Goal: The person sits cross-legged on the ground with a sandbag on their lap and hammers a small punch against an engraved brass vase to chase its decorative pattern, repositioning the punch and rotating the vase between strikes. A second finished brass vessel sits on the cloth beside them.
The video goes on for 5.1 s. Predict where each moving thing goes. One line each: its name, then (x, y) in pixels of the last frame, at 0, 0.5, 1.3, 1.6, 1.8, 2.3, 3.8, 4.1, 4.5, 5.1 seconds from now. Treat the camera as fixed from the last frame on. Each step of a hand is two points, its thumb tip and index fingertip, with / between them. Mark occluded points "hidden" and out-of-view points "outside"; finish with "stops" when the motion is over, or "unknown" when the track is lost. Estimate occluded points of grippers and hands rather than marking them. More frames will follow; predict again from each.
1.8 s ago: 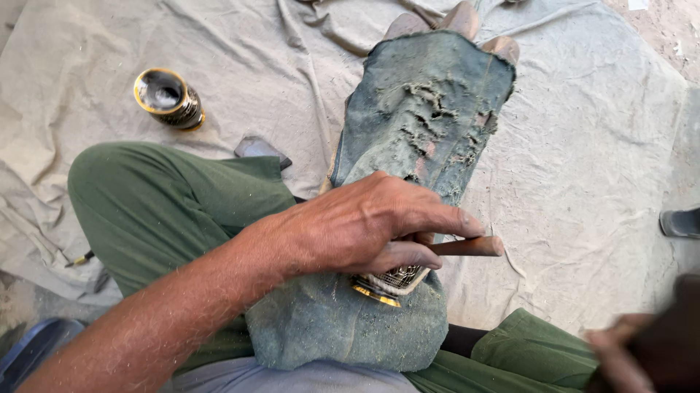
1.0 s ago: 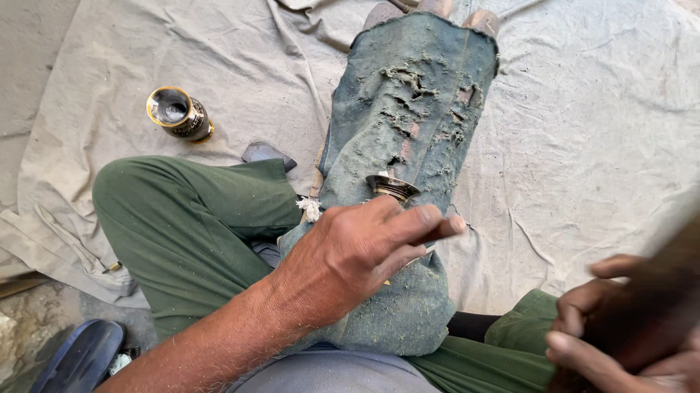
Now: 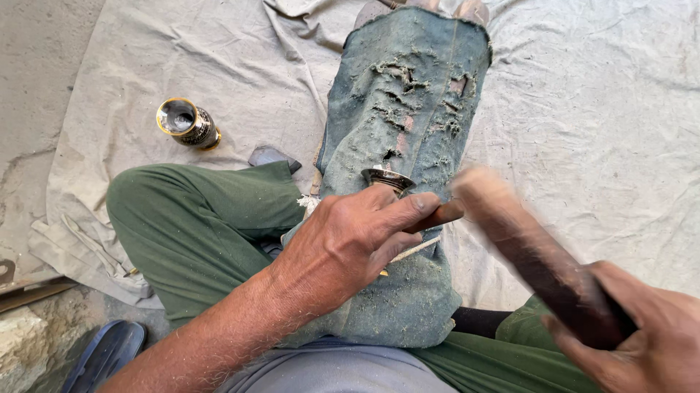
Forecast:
dark wooden mallet stick: (541, 260) (603, 231) (595, 226) (546, 249) (585, 244) (567, 260) (589, 257) (652, 231) (665, 227) (688, 219)
left hand: (419, 245)/(435, 205) (425, 247)/(441, 201) (423, 251)/(456, 207) (423, 249)/(442, 200) (426, 247)/(444, 199) (426, 249)/(444, 199) (413, 248)/(441, 194) (418, 246)/(442, 191) (420, 247)/(441, 190) (423, 248)/(452, 197)
right hand: (545, 318)/(578, 299) (536, 304)/(567, 286) (547, 311)/(552, 289) (555, 301)/(579, 278) (562, 323)/(582, 305) (570, 324)/(593, 305) (609, 300)/(627, 252) (604, 304)/(619, 256) (607, 305)/(619, 263) (618, 309)/(632, 265)

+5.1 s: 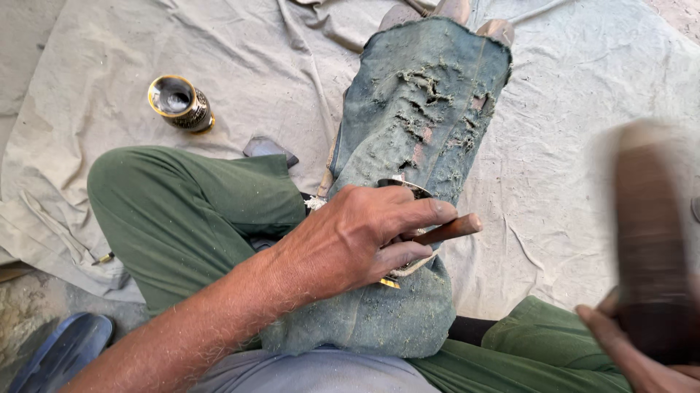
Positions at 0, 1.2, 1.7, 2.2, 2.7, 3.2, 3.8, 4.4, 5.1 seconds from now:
small wooden-handled punch: (441, 233) (422, 211) (408, 210) (409, 206) (414, 208) (422, 206) (418, 209) (423, 212) (423, 213)
dark wooden mallet stick: (651, 246) (660, 302) (572, 197) (560, 176) (655, 137) (611, 174) (576, 194) (662, 152) (604, 186)
left hand: (427, 261)/(462, 214) (419, 240)/(429, 186) (417, 235)/(409, 176) (418, 235)/(406, 181) (417, 238)/(413, 184) (420, 235)/(418, 188) (420, 240)/(426, 183) (421, 242)/(429, 191) (421, 246)/(437, 194)
right hand: (584, 323)/(599, 283) (574, 306)/(597, 262) (611, 252)/(631, 210) (628, 232)/(625, 204) (618, 243)/(610, 204) (620, 257)/(604, 208) (614, 250)/(632, 211) (628, 258)/(625, 221) (609, 258)/(624, 220)

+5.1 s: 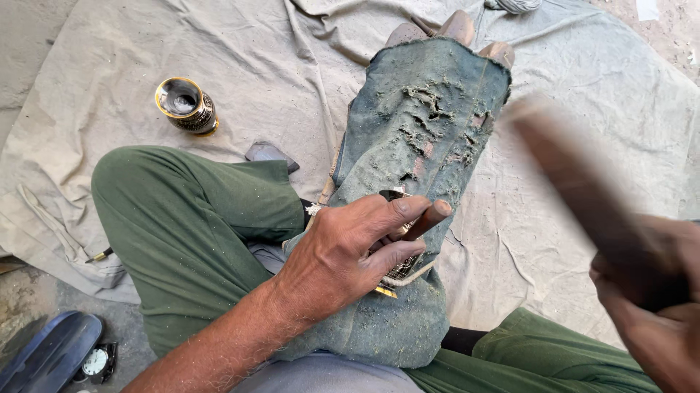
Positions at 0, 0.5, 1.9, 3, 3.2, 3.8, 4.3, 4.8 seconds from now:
small wooden-handled punch: (422, 224) (429, 230) (428, 224) (251, 202) (268, 215) (384, 217) (430, 235) (441, 256)
dark wooden mallet stick: (596, 205) (570, 237) (585, 216) (534, 375) (550, 375) (558, 365) (616, 302) (639, 275)
left hand: (419, 256)/(437, 206) (422, 259)/(438, 206) (423, 253)/(442, 205) (254, 215)/(245, 189) (277, 232)/(263, 205) (389, 247)/(389, 205) (426, 264)/(449, 220) (431, 281)/(460, 236)
right hand: (598, 276)/(614, 240) (606, 281)/(623, 259) (622, 284)/(628, 249) (432, 319)/(457, 313) (433, 316)/(457, 306) (433, 313)/(456, 304) (512, 328)/(544, 293) (616, 325)/(613, 285)

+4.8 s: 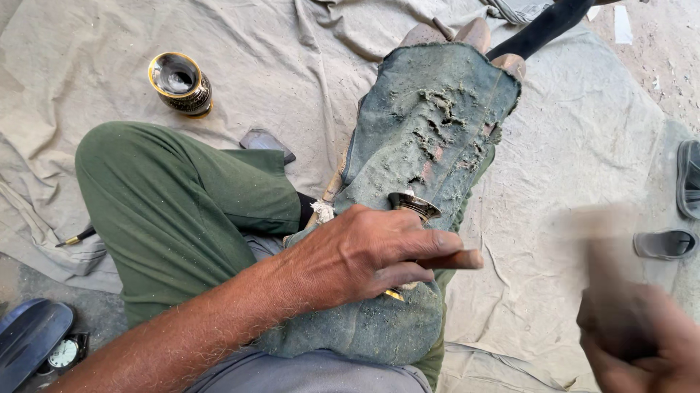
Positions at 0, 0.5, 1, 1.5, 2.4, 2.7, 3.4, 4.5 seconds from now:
small wooden-handled punch: (442, 261) (448, 261) (449, 261) (453, 259) (405, 223) (430, 224) (417, 219) (418, 215)
dark wooden mallet stick: (612, 284) (609, 280) (583, 290) (647, 271) (522, 270) (561, 272) (491, 221) (522, 216)
left hand: (431, 284)/(463, 242) (433, 283)/(466, 240) (432, 286)/(465, 240) (435, 281)/(471, 238) (402, 254)/(416, 203) (424, 257)/(444, 205) (409, 244)/(421, 193) (415, 241)/(425, 189)
right hand: (588, 328)/(589, 292) (588, 304)/(605, 274) (589, 308)/(597, 285) (590, 304)/(599, 291) (494, 297)/(505, 267) (485, 321)/(510, 276) (536, 270)/(544, 228) (535, 269)/(531, 236)

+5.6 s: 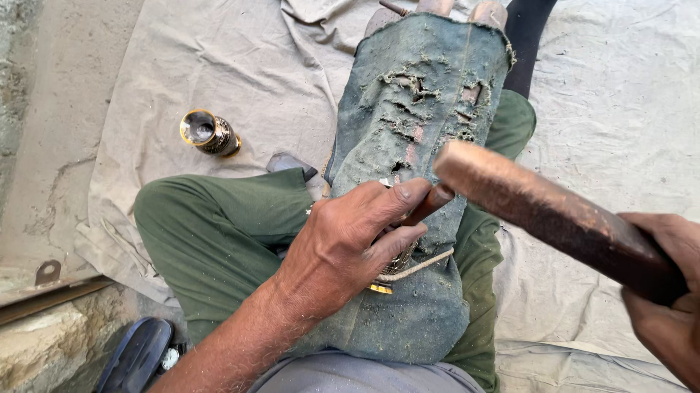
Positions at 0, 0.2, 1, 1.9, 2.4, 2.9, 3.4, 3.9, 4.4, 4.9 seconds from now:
small wooden-handled punch: (423, 209) (430, 207) (438, 218) (435, 214) (433, 210) (434, 214) (443, 221) (433, 209) (446, 219) (453, 224)
dark wooden mallet stick: (560, 222) (567, 223) (674, 216) (564, 234) (593, 216) (541, 239) (539, 231) (663, 260) outside (691, 258)
left hand: (419, 236)/(422, 183) (421, 236)/(429, 182) (428, 247)/(447, 187) (421, 241)/(445, 193) (421, 235)/(446, 190) (425, 236)/(450, 191) (437, 239)/(459, 196) (425, 242)/(440, 184) (436, 249)/(462, 191) (442, 251)/(466, 205)
right hand: (616, 265)/(621, 234) (614, 269)/(620, 240) (600, 297)/(628, 260) (594, 299)/(616, 264) (591, 295)/(585, 252) (579, 287)/(588, 249) (577, 292)/(591, 256) (577, 300)/(602, 267) (669, 314)/(676, 295) (675, 312)/(681, 298)

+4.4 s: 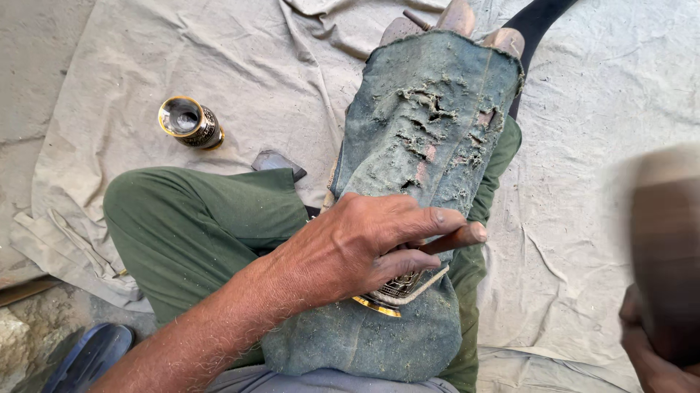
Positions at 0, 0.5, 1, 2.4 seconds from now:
small wooden-handled punch: (447, 241) (454, 246) (458, 242) (459, 250)
dark wooden mallet stick: (667, 257) (633, 275) (634, 267) (586, 294)
left hand: (435, 270)/(466, 215) (440, 272)/(469, 230) (443, 273)/(471, 220) (440, 270)/(481, 224)
right hand: (612, 323)/(619, 306) (617, 321)/(623, 310) (607, 314)/(622, 301) (576, 344)/(604, 323)

